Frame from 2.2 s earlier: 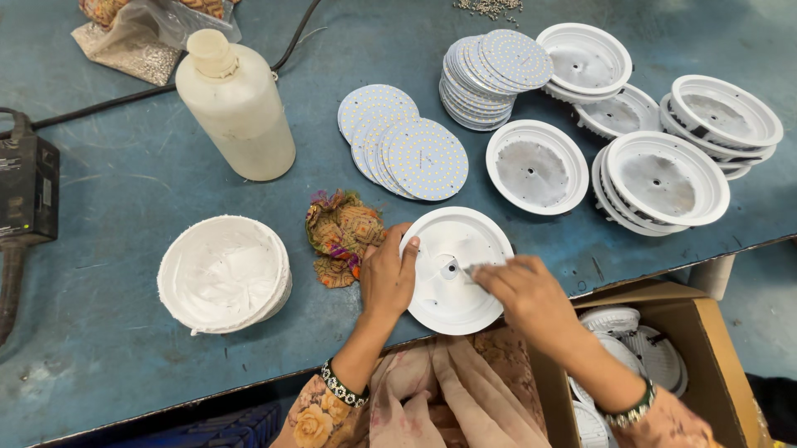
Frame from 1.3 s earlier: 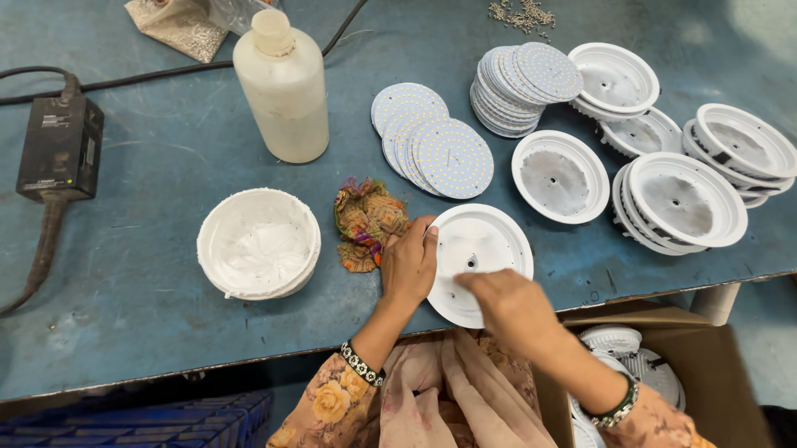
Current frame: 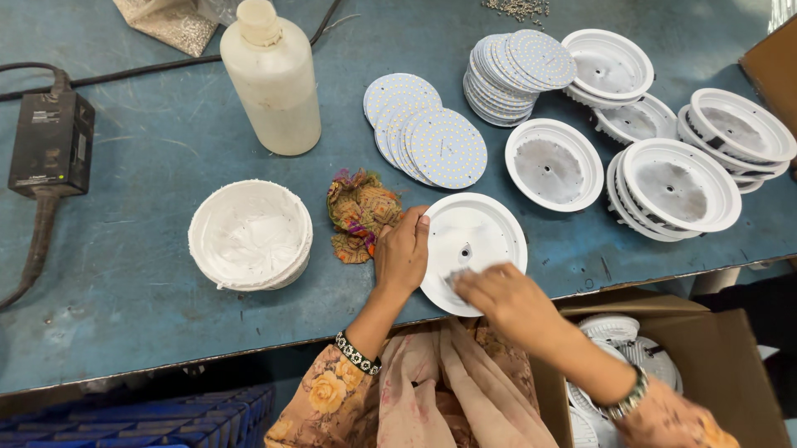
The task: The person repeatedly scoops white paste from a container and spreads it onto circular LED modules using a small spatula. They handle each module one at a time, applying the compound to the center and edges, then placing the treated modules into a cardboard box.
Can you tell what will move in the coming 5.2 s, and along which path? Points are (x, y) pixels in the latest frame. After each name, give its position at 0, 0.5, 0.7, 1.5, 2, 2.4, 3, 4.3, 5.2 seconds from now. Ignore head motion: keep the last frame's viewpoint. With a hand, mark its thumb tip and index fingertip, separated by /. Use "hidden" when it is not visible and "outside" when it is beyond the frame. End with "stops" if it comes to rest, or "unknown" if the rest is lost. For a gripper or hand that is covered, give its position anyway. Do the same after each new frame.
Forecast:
small flat metal spatula: (458, 280) (480, 275) (493, 288) (558, 243) (555, 242) (563, 265) (502, 293) (497, 327) (521, 342)
round LED board: (448, 148) (448, 148) (448, 148) (448, 148) (447, 149) (474, 229) (479, 285) (445, 278) (454, 280)
left hand: (424, 216)/(429, 214) (427, 219)/(432, 215) (428, 220)/(432, 216) (454, 177)/(441, 146) (485, 176)/(464, 110) (445, 212)/(468, 150) (488, 325)/(456, 208) (387, 238)/(452, 216) (411, 235)/(466, 220)
right hand: (482, 303)/(457, 282) (506, 300)/(481, 276) (522, 308)/(495, 283) (574, 249)/(570, 241) (571, 248)/(566, 240) (579, 270)/(569, 253) (536, 320)/(527, 297) (515, 363)/(516, 348) (558, 363)/(550, 350)

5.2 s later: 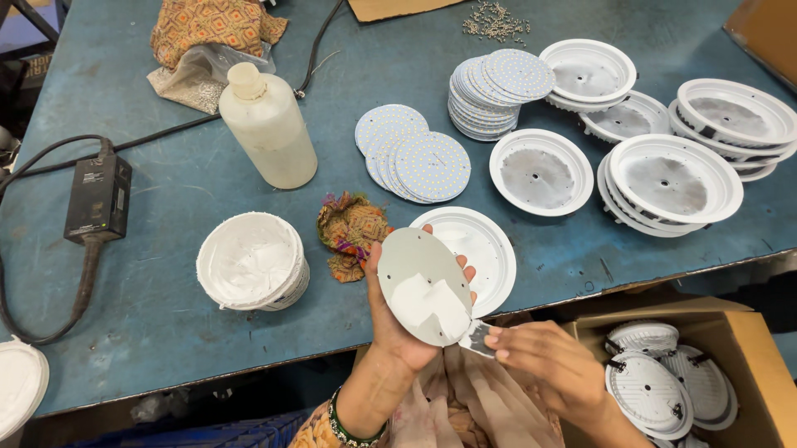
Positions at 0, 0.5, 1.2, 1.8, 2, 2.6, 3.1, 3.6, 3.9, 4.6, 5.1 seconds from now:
small flat metal spatula: (479, 339) (441, 300) (450, 301) (495, 301) (498, 276) (475, 280) (456, 297) (461, 265) (455, 295) (460, 301) (467, 269)
round LED board: (425, 286) (415, 280) (420, 283) (423, 285) (444, 307) (443, 310) (439, 297) (430, 293) (421, 292) (423, 288) (428, 283)
left hand: (371, 248)/(428, 229) (371, 267)/(392, 225) (361, 250)/(419, 222) (365, 260)/(418, 219) (407, 315)/(441, 231) (423, 329)/(444, 234) (423, 308)/(431, 230) (383, 268)/(448, 230) (377, 262)/(436, 233) (370, 260)/(429, 230) (380, 256)/(437, 222)
right hand: (518, 357)/(503, 344) (490, 320)/(457, 296) (503, 312)/(473, 303) (542, 324)/(520, 307) (513, 287)/(501, 265) (487, 289)/(478, 266) (477, 315)/(466, 291) (501, 286)/(483, 269) (496, 321)/(472, 301) (472, 333)/(468, 317) (503, 288)/(488, 271)

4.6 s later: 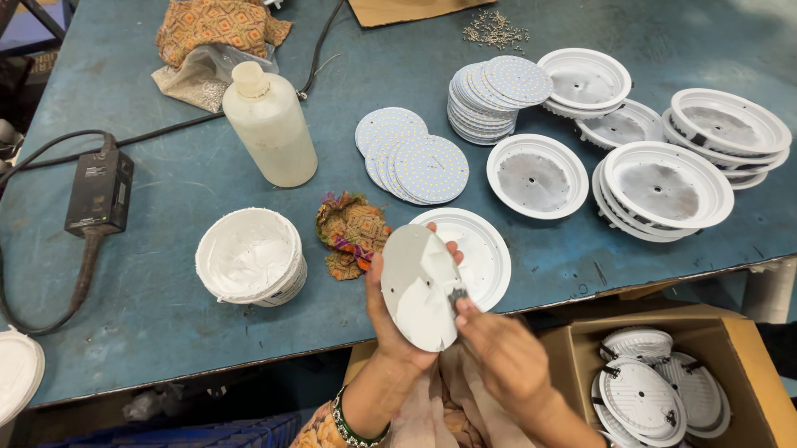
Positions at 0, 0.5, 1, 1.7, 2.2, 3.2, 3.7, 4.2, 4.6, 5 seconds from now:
small flat metal spatula: (458, 301) (466, 269) (484, 271) (465, 302) (464, 278) (478, 274) (430, 305) (263, 259) (245, 262) (254, 270)
round LED board: (422, 287) (427, 282) (436, 262) (437, 266) (438, 269) (445, 283) (430, 274) (407, 314) (378, 317) (372, 313)
left hand: (370, 259)/(429, 230) (380, 254)/(437, 223) (400, 237)/(444, 208) (406, 241)/(444, 214) (408, 252)/(436, 214) (431, 282)/(440, 220) (398, 257)/(426, 220) (367, 298)/(415, 262) (337, 302)/(388, 262) (334, 297)/(383, 259)
right hand: (470, 333)/(467, 317) (501, 289)/(487, 271) (512, 284)/(497, 266) (509, 325)/(487, 303) (497, 289)/(481, 274) (477, 277)/(473, 258) (459, 338)/(453, 318) (287, 247)/(264, 241) (259, 256)/(248, 264) (272, 264)/(262, 273)

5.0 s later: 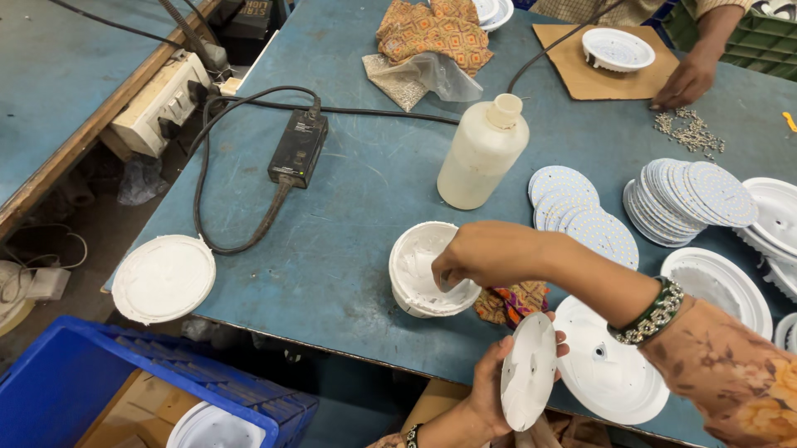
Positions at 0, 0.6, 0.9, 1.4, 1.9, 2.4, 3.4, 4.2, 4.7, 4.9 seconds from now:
small flat metal spatula: (443, 279) (485, 232) (608, 305) (640, 353) (644, 361) (628, 370) (660, 349) (658, 340) (658, 383) (685, 353)
round LED board: (529, 371) (539, 373) (545, 357) (602, 374) (610, 377) (597, 367) (607, 377) (605, 378) (612, 383) (629, 395)
left hand: (504, 339)/(548, 319) (498, 327)/(562, 322) (497, 315)/(558, 301) (588, 371)/(600, 302) (602, 364)/(601, 304) (572, 330)/(596, 301) (572, 336)/(622, 309) (568, 338)/(617, 306) (587, 358)/(620, 310) (607, 367)/(636, 319)
right hand: (464, 282)/(448, 285) (498, 230)/(481, 227) (637, 320)/(622, 299) (668, 382)/(664, 356) (661, 394)/(664, 368) (657, 415)/(661, 393) (691, 387)/(690, 361) (691, 374)/(695, 353) (688, 415)/(694, 395) (708, 390)/(719, 368)

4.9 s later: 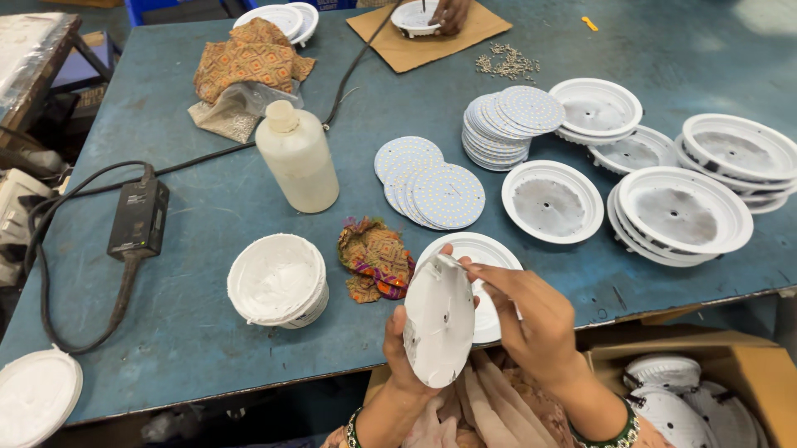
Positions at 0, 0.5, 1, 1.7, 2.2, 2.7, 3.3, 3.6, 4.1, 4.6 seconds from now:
small flat metal spatula: (458, 265) (497, 289) (478, 340) (609, 309) (622, 306) (592, 278) (582, 267) (583, 271) (581, 272) (471, 284)
white round lamp housing: (470, 287) (470, 287) (470, 287) (470, 287) (475, 284) (474, 286) (427, 117) (403, 99) (405, 86) (405, 86)
round LED board: (438, 320) (435, 309) (444, 305) (472, 275) (479, 282) (475, 284) (428, 115) (403, 97) (405, 87) (405, 87)
white round lamp housing with grey center: (552, 202) (552, 202) (552, 202) (552, 202) (552, 202) (552, 202) (552, 202) (552, 202) (548, 206) (477, 300)
left hand: (392, 308)/(443, 250) (386, 287)/(447, 247) (404, 290)/(444, 242) (494, 297)/(488, 223) (500, 308)/(487, 241) (481, 352)/(487, 315) (440, 144)/(439, 133) (426, 116)/(427, 104) (508, 189)/(499, 182) (433, 287)/(430, 269)
right hand: (489, 287)/(480, 266) (531, 308)/(515, 286) (514, 358)/(502, 343) (625, 316)/(622, 300) (644, 314)/(638, 301) (606, 284)/(608, 279) (597, 269)/(594, 262) (598, 270)/(588, 263) (600, 273)/(589, 261) (496, 309)/(481, 286)

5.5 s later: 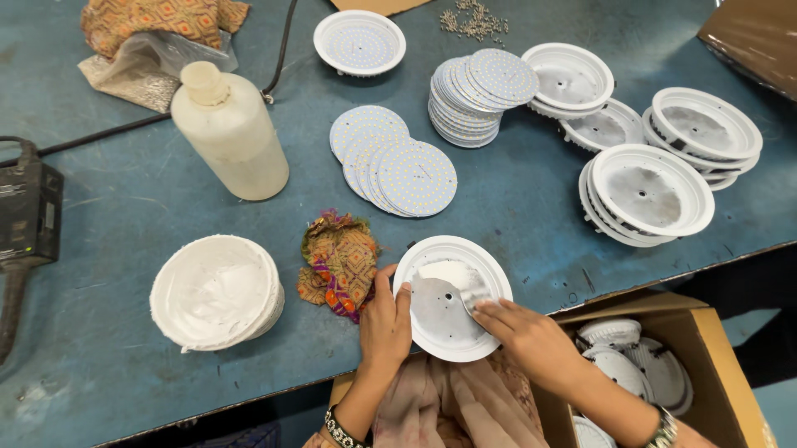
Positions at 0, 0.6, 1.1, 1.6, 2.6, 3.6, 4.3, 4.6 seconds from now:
small flat metal spatula: (473, 300) (426, 287) (439, 271) (423, 283) (215, 297) (196, 296) (249, 247) (280, 249)
white round lamp housing with grey center: (452, 297) (453, 307) (449, 306) (445, 308) (435, 322) (422, 309) (435, 311) (433, 308)
left hand: (405, 283)/(397, 265) (410, 289)/(409, 269) (410, 289)/(408, 269) (407, 290)/(406, 270) (407, 299)/(388, 270) (398, 295)/(385, 265) (402, 295)/(383, 269) (397, 289)/(378, 259)
right hand: (505, 339)/(477, 309) (460, 313)/(432, 285) (469, 294)/(446, 272) (454, 302)/(430, 279) (255, 288)/(212, 295) (229, 285)/(198, 289) (255, 243)/(243, 240) (284, 243)/(274, 240)

